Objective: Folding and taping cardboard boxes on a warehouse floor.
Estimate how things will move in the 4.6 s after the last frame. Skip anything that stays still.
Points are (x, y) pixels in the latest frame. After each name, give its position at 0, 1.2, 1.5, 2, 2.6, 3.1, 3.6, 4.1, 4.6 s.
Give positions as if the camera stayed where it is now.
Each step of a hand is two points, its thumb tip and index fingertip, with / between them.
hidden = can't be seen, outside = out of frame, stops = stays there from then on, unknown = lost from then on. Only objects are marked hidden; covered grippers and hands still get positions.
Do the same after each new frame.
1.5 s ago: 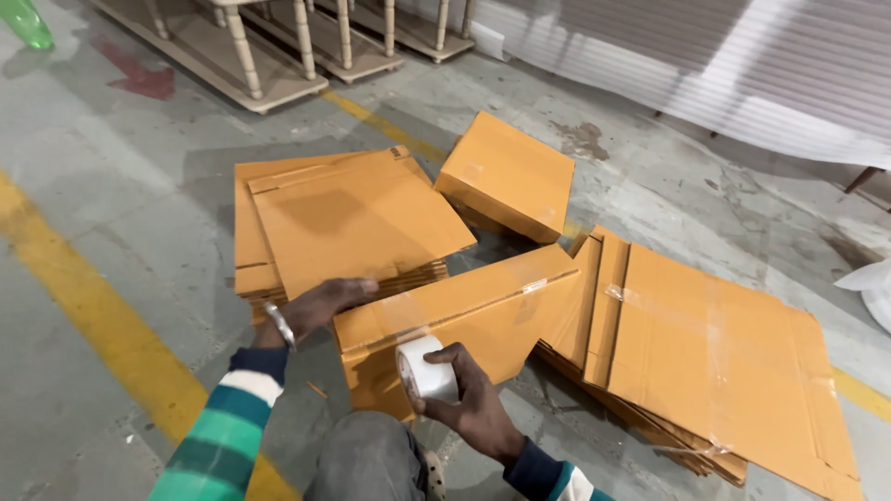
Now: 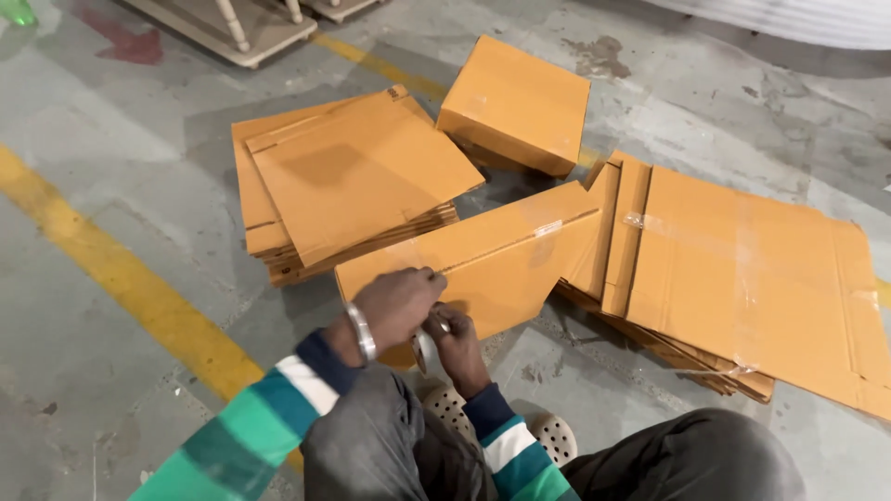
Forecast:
roll of clear tape: (427, 344) (477, 323) (487, 197) (501, 202) (431, 308) (425, 305) (490, 235) (418, 213) (445, 311)
folded orange cardboard box: (473, 271) (457, 265) (461, 263) (466, 266) (473, 261) (477, 261) (473, 276) (480, 272) (491, 349)
left hand: (425, 308)/(433, 284) (443, 305)/(441, 306) (448, 307)/(446, 307) (429, 237)/(422, 219) (440, 233)/(407, 245) (450, 242)/(408, 247) (409, 235)/(386, 230) (391, 331)/(375, 269) (393, 353)/(395, 331)
right hand: (426, 320)/(419, 324) (475, 322)/(471, 328) (460, 199)/(460, 197) (454, 221)/(456, 218) (436, 283)/(444, 273) (439, 297)/(446, 290) (458, 260)/(458, 246) (386, 241)/(385, 236) (430, 312)/(426, 314)

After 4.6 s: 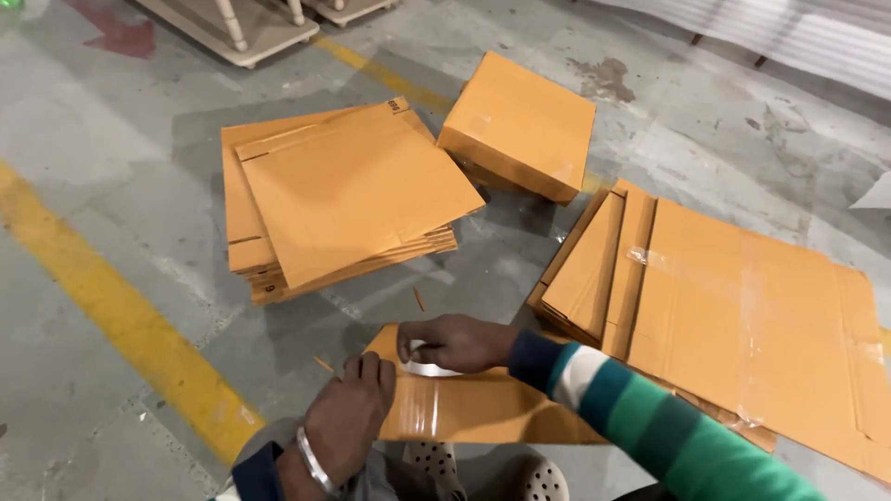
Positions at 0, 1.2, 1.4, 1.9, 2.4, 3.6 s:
roll of clear tape: (432, 360) (644, 238) (646, 238) (647, 238) (644, 242) (682, 306)
folded orange cardboard box: (480, 394) (332, 255) (372, 219) stops
folded orange cardboard box: (519, 122) (519, 122) (519, 122) (519, 105) (533, 109) (691, 275)
left hand: (371, 408)/(374, 382) (454, 170)/(435, 141) (519, 163)/(499, 162) (502, 139)/(500, 150) (503, 139)/(492, 159) (634, 340)/(612, 325)
right hand: (414, 362)/(410, 362) (621, 240)/(617, 236) (617, 244)/(615, 239) (619, 248)/(617, 242) (617, 250)/(615, 245) (658, 332)/(655, 318)

